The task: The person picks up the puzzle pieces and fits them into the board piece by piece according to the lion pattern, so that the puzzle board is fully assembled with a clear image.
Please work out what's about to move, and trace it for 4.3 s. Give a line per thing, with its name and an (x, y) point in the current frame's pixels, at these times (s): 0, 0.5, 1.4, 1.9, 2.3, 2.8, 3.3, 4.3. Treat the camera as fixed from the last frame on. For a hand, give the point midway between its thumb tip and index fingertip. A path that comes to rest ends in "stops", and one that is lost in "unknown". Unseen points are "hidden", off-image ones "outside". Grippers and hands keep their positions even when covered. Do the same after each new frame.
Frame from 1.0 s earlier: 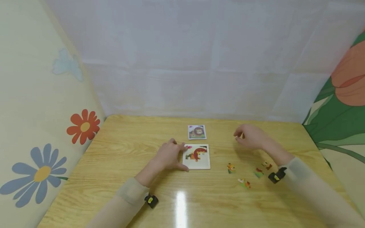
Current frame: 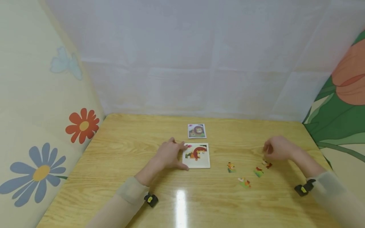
lion face puzzle piece: (267, 163) (266, 163) (265, 162) (259, 150) (244, 142) (221, 144) (205, 153) (205, 153)
right hand: (251, 154) (252, 161) (253, 162) (247, 151) (232, 143) (210, 144) (195, 153) (193, 155)

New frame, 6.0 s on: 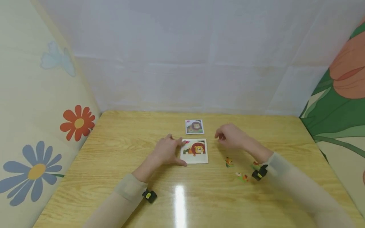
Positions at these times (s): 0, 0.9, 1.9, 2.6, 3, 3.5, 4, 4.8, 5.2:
orange lion cub puzzle piece: (229, 162) (228, 162) (224, 154) (198, 151) (188, 154) stops
right hand: (205, 139) (216, 160) (211, 155) (186, 151) (178, 154) (176, 155) (176, 156) (177, 156) (178, 153)

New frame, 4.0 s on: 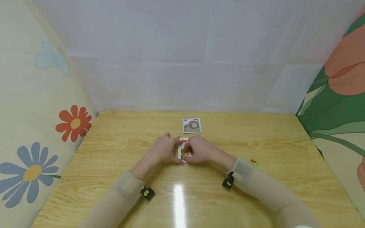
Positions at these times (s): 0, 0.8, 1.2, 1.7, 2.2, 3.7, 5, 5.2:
light green and orange puzzle piece: (240, 174) (240, 174) (240, 174) (240, 174) (240, 174) (239, 175) (206, 151) (200, 152)
right hand: (173, 155) (174, 155) (176, 152) (201, 132) (219, 150) (226, 174) (195, 150) (189, 152)

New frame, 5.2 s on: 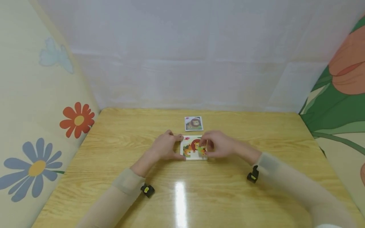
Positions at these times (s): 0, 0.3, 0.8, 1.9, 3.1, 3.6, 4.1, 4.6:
light green and orange puzzle piece: (202, 150) (198, 150) (194, 153) stops
right hand: (191, 150) (187, 150) (184, 151) (182, 154) (183, 154) (182, 153) (185, 148) (207, 130)

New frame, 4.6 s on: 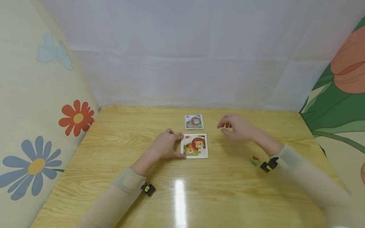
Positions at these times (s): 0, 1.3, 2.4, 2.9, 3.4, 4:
green and red puzzle piece: (255, 160) (255, 160) (249, 157) (249, 156) (237, 144) (211, 146)
right hand: (207, 129) (239, 160) (235, 157) (234, 157) (222, 145) (198, 146)

